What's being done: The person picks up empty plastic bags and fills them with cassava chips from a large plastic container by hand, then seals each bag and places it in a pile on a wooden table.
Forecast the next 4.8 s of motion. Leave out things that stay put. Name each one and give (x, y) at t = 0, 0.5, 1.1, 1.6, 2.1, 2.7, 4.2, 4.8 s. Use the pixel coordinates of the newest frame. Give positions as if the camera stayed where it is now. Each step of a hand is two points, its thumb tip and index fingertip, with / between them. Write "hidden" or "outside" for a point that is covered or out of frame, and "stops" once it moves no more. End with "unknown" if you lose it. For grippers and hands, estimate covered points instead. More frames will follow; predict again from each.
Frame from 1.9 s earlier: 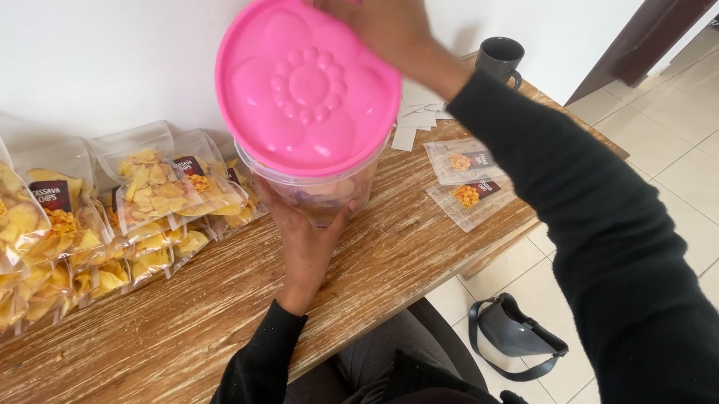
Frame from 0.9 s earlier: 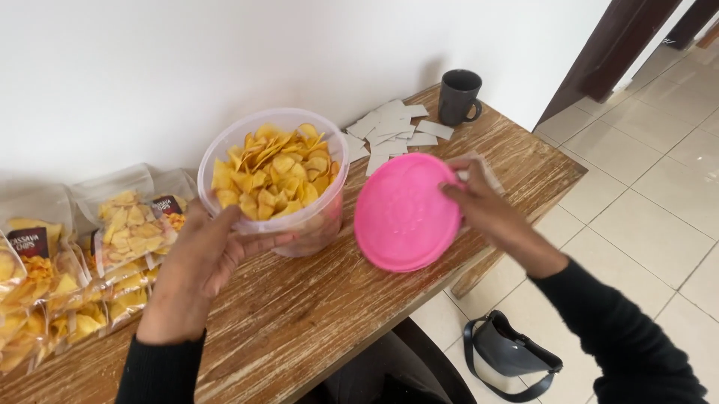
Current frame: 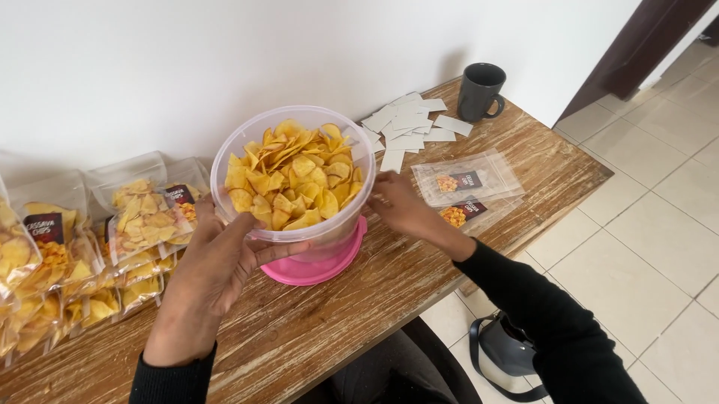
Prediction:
clear zip bag: (466, 176) (459, 174) (454, 184) (398, 286) (417, 294) (390, 293) (363, 349) outside
left hand: (255, 211)/(233, 178) (251, 221)/(212, 202) (426, 275)/(412, 230) (471, 297)/(427, 201) (454, 339)/(428, 234) (410, 334)/(441, 321) (377, 379)/(397, 375) outside/(379, 389)
right hand: (370, 200)/(360, 192) (474, 179)/(501, 180) (496, 160)/(494, 148) (461, 268)/(428, 256) (448, 291)/(417, 294) (435, 329)/(423, 319) (403, 353)/(420, 363) outside

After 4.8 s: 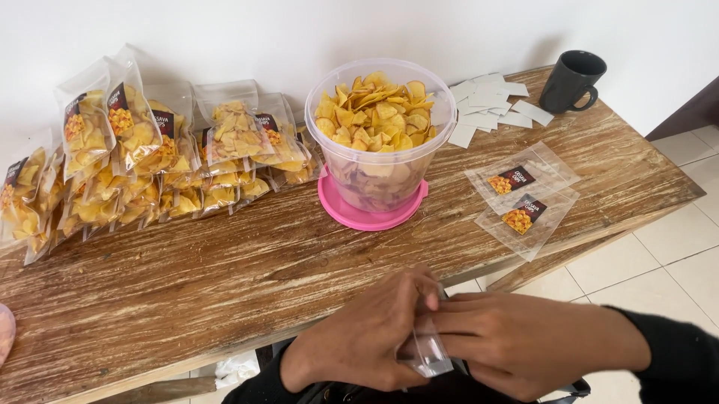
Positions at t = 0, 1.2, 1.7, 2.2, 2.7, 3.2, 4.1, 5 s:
clear zip bag: (419, 337) (343, 260) (295, 86) (293, 75) (304, 97) (316, 102) (322, 97) (326, 96)
small bunch of yellow chips: hidden hidden (377, 77) (339, 94) hidden hidden hidden hidden
bunch of large yellow chips: hidden hidden hidden hidden (396, 67) (398, 88) (381, 37) (362, 68)
left hand: (431, 370)/(429, 311) (423, 308)/(405, 208) (327, 128)/(307, 44) (331, 85)/(300, 15) (347, 110)/(313, 48) (359, 112)/(321, 57) (367, 107)/(334, 46) (381, 109)/(337, 38)
right hand: (458, 359)/(412, 349) (421, 302)/(357, 287) (381, 91)/(366, 72) (383, 110)/(375, 103) (392, 49)/(384, 55) (401, 61)/(385, 62) (392, 35)/(382, 6) (377, 52)/(372, 30)

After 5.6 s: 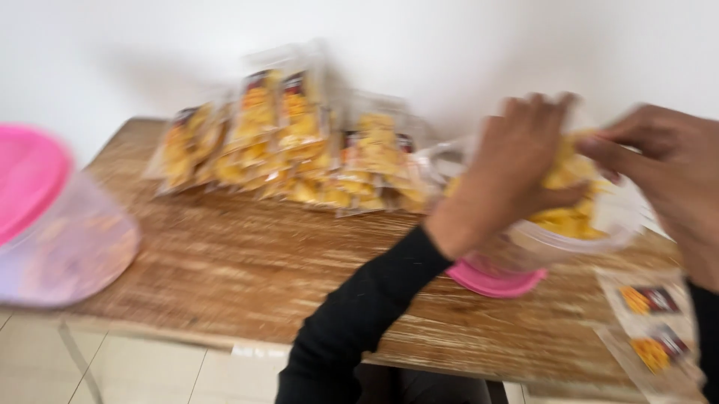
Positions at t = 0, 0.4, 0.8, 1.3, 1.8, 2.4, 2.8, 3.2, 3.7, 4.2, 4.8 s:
clear zip bag: (517, 163) (511, 174) (511, 177) (498, 151) (487, 158) (467, 157) (433, 153) (437, 148) (446, 153) (442, 145) (446, 162)
bunch of large yellow chips: (570, 163) (567, 170) (564, 176) hidden hidden hidden hidden hidden hidden hidden hidden
bunch of round yellow chips: hidden hidden hidden hidden hidden hidden hidden hidden (508, 177) (528, 145) (567, 120)
left hand: (588, 190)/(574, 100) (590, 211)/(587, 123) (550, 198)/(558, 138) (532, 179)/(522, 111) (516, 186)/(489, 135) (492, 185)/(453, 137) (438, 184)/(418, 142) (453, 178)/(427, 130) (466, 186)/(441, 135) (455, 180)/(448, 106) (513, 190)/(512, 107)
right hand: (581, 143)/(597, 142) (594, 167)/(607, 184) (570, 174)/(554, 172) (628, 132)/(614, 134) (538, 206)/(548, 174) (573, 155)/(571, 146) (507, 163)/(505, 167) (505, 197)/(496, 160) (501, 188)/(499, 177) (541, 154)/(531, 136) (582, 130)/(570, 118)

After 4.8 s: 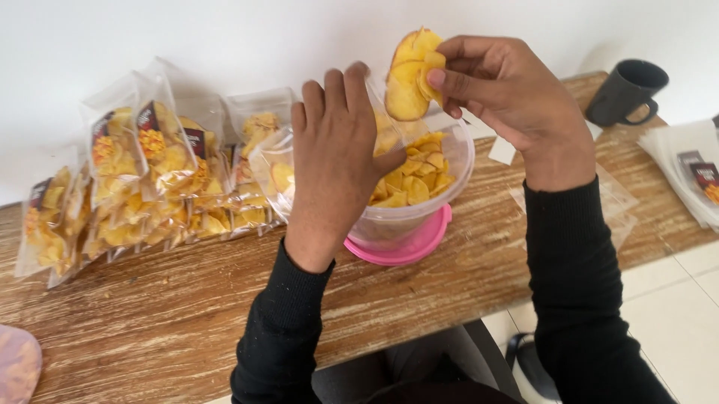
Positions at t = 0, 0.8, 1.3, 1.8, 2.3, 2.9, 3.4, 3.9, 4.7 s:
clear zip bag: (326, 151) (379, 156) (377, 153) (383, 138) (367, 146) (364, 147) (356, 146) (352, 140) (414, 171)
bunch of round yellow chips: (413, 75) (431, 90) (428, 85) (422, 105) (413, 112) (407, 106) (397, 125) (395, 132) hidden
left hand: (402, 155)/(363, 77) (438, 149)/(385, 68) (440, 141)/(378, 63) (435, 149)/(391, 63) (432, 149)/(393, 62) (429, 150)/(376, 63) (428, 147)/(371, 68) (442, 138)/(379, 67) (395, 140)/(348, 27)
right hand: (428, 82)/(418, 71) (453, 88)/(450, 116) (451, 78)/(459, 68) (438, 91)/(439, 78) (424, 94)/(416, 91) (424, 86)/(428, 79) (411, 107)/(395, 96) (440, 156)/(392, 108) (474, 129)/(472, 129)

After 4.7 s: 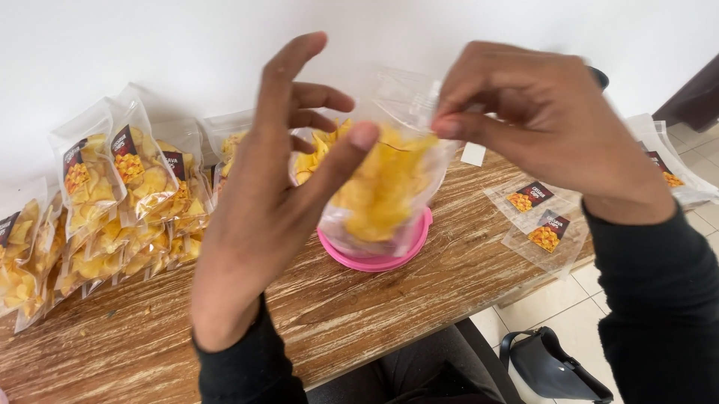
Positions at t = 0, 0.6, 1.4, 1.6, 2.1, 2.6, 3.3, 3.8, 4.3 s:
clear zip bag: (388, 168) (513, 196) (521, 236) (512, 263) (548, 293) (314, 216) (227, 149) (232, 158) (232, 158)
left hand: (368, 138)/(317, 44) (499, 199)/(494, 152) (528, 235)/(523, 225) (518, 230)/(544, 182) (540, 251)/(547, 252) (225, 157)/(229, 193) (140, 148)/(82, 126) (524, 206)/(534, 167) (529, 238)/(507, 193)
right hand: (438, 129)/(436, 129) (554, 200)/(538, 197) (553, 231)/(543, 204) (546, 229)/(540, 217) (591, 249)/(584, 246) (324, 124)/(359, 143) (212, 100)/(232, 82) (534, 142)/(519, 140) (566, 193)/(586, 182)

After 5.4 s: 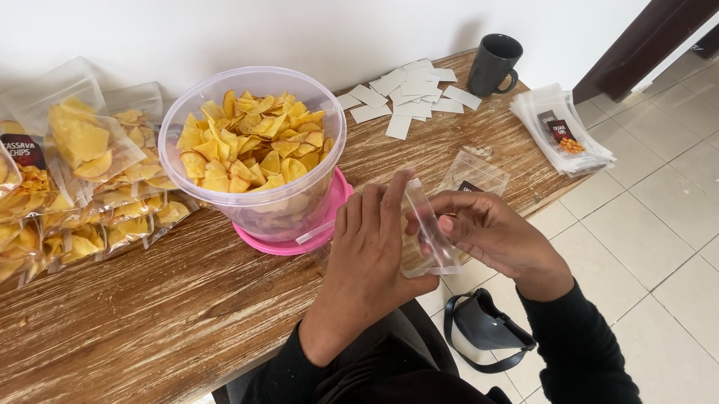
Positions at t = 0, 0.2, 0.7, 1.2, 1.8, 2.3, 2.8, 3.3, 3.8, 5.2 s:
clear zip bag with label: (399, 230) (385, 236) (418, 202) (423, 200) (411, 186) (433, 195) (425, 209) (389, 189) (412, 203) outside
left hand: (438, 273)/(406, 175) (446, 279)/(412, 177) (431, 257)/(432, 209) (438, 262)/(437, 212) (414, 256)/(412, 213) (404, 253)/(398, 239) (392, 248)/(386, 274) (395, 237)/(390, 256) (437, 261)/(421, 272) (127, 54)/outside
right hand: (446, 228)/(413, 216) (440, 244)/(414, 221) (439, 245)/(422, 207) (436, 248)/(424, 214) (420, 258)/(411, 220) (421, 245)/(416, 242) (429, 243)/(442, 262) (428, 268)/(412, 224) (464, 289)/(410, 201) (172, 160)/(212, 135)

